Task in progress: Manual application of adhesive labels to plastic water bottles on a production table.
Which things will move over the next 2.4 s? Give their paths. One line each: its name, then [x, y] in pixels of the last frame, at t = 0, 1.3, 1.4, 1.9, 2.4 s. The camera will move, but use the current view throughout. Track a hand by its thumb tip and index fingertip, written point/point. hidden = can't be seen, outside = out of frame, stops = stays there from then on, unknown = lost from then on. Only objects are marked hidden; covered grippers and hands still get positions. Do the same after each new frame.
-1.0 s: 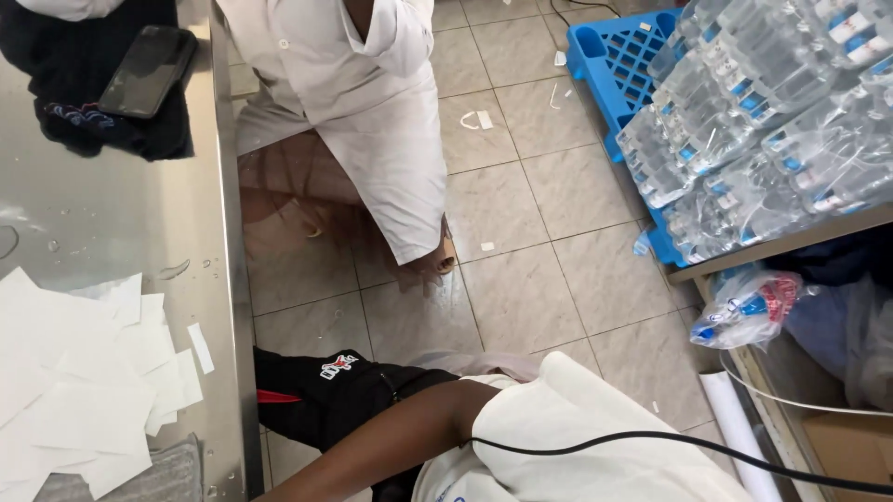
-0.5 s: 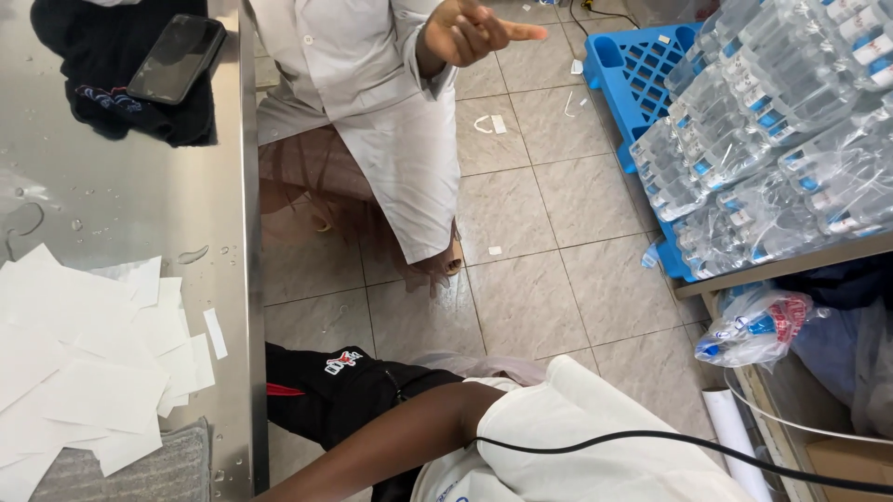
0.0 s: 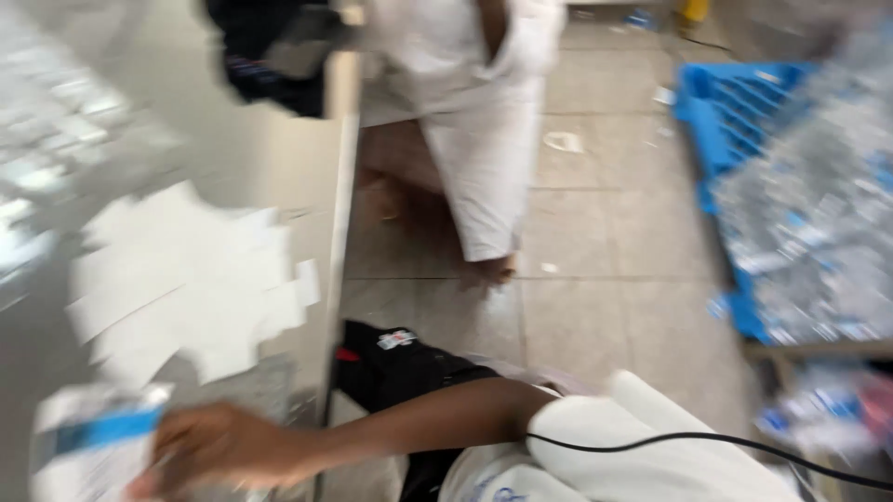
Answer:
clear plastic water bottle: [100, 449] outside outside [163, 407] outside
white and blue adhesive label: [105, 435] outside outside [154, 469] outside
left hand: [333, 369]/[292, 354] [234, 493]/[175, 501] outside outside outside
right hand: [160, 485]/[155, 471] outside outside [236, 487]/[187, 427] [232, 476]/[192, 451]

